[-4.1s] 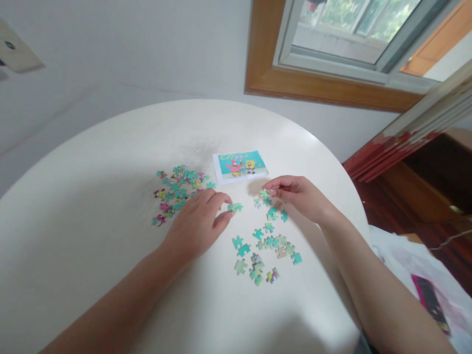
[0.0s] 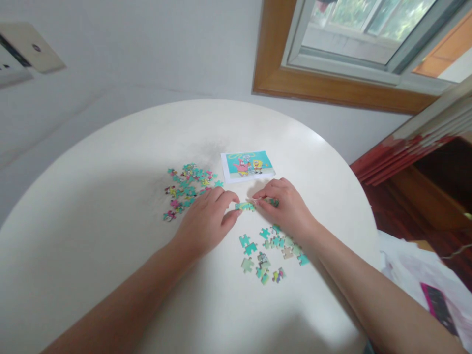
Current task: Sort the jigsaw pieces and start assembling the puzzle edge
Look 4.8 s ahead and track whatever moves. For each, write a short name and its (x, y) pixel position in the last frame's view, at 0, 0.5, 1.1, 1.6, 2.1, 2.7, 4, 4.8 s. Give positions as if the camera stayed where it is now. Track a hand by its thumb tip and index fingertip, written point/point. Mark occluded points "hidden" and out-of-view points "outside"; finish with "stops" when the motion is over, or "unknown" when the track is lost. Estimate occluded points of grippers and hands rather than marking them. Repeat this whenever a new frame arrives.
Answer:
left hand: (237, 211)/(236, 204) (236, 211)/(236, 204) (236, 211)/(236, 204) (236, 211)/(236, 204) (236, 210)/(236, 203) (225, 205)/(236, 203) stops
right hand: (257, 202)/(253, 200) (257, 209)/(251, 201) (259, 207)/(253, 201) (261, 203)/(252, 200) (292, 175)/(285, 176) stops

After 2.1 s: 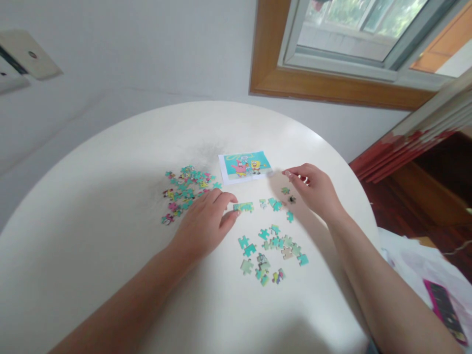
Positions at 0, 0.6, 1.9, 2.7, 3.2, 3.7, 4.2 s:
left hand: (234, 211)/(234, 205) (224, 207)/(234, 204) stops

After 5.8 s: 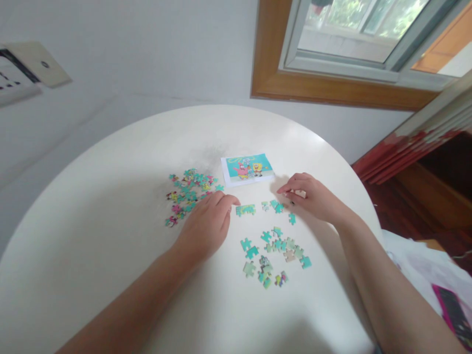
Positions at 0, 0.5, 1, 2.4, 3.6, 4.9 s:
right hand: (288, 193)/(279, 195) (281, 201)/(274, 200) (283, 202)/(281, 206) (303, 198)/(298, 201) (292, 207)/(288, 208) (285, 233)/(278, 234)

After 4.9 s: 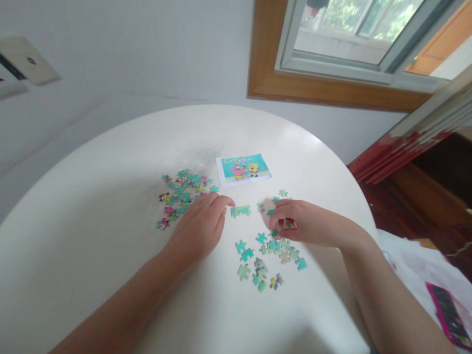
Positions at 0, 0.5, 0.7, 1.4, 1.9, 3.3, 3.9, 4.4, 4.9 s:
teal and green jigsaw piece: (274, 233) (274, 233) (274, 235) (285, 220) (290, 221) stops
beige jigsaw piece: (285, 258) (285, 258) (285, 258) (285, 258) (285, 258) (291, 198) (288, 202) (285, 205) (285, 205)
right hand: (281, 235)/(273, 235) (283, 227)/(275, 230) (284, 242)/(275, 236) (292, 225)/(282, 227) (312, 219)/(300, 223) (294, 205)/(293, 213) (284, 211)/(284, 212) (283, 279)/(263, 271) (283, 293)/(264, 268)

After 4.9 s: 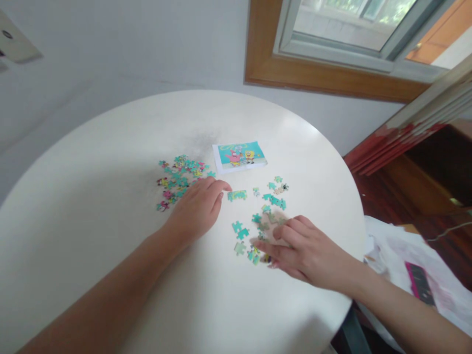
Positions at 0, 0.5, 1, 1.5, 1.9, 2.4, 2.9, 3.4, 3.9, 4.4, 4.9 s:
left hand: (219, 194)/(228, 192) (218, 194)/(229, 193) (218, 195)/(229, 193) (219, 193)/(228, 190) (265, 235)/(272, 231) (248, 233)/(262, 232) (240, 209)/(250, 211) (238, 206)/(250, 207) (233, 196)/(243, 191) stops
right hand: (274, 265)/(258, 245) (279, 262)/(266, 234) (271, 271)/(258, 243) (290, 167)/(277, 171) (280, 175)/(268, 177) (285, 192)/(278, 197) (280, 201)/(277, 204) (289, 201)/(284, 202) (303, 198)/(299, 200) (296, 186)/(285, 184) (285, 191)/(280, 194)

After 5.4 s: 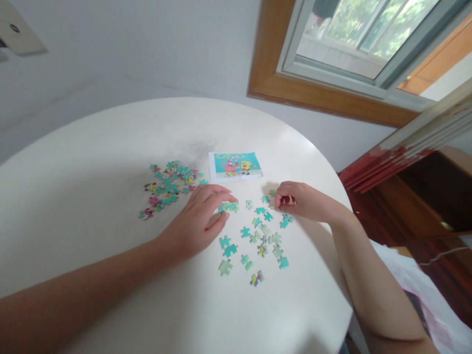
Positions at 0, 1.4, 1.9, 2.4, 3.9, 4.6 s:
teal jigsaw piece: (260, 210) (260, 210) (265, 213) (265, 213) (269, 221) hidden
right hand: (280, 208)/(276, 211) (271, 211)/(260, 211) (275, 214)/(268, 214) (274, 214)/(269, 213) (275, 220)/(270, 222) (253, 209)/(250, 201)

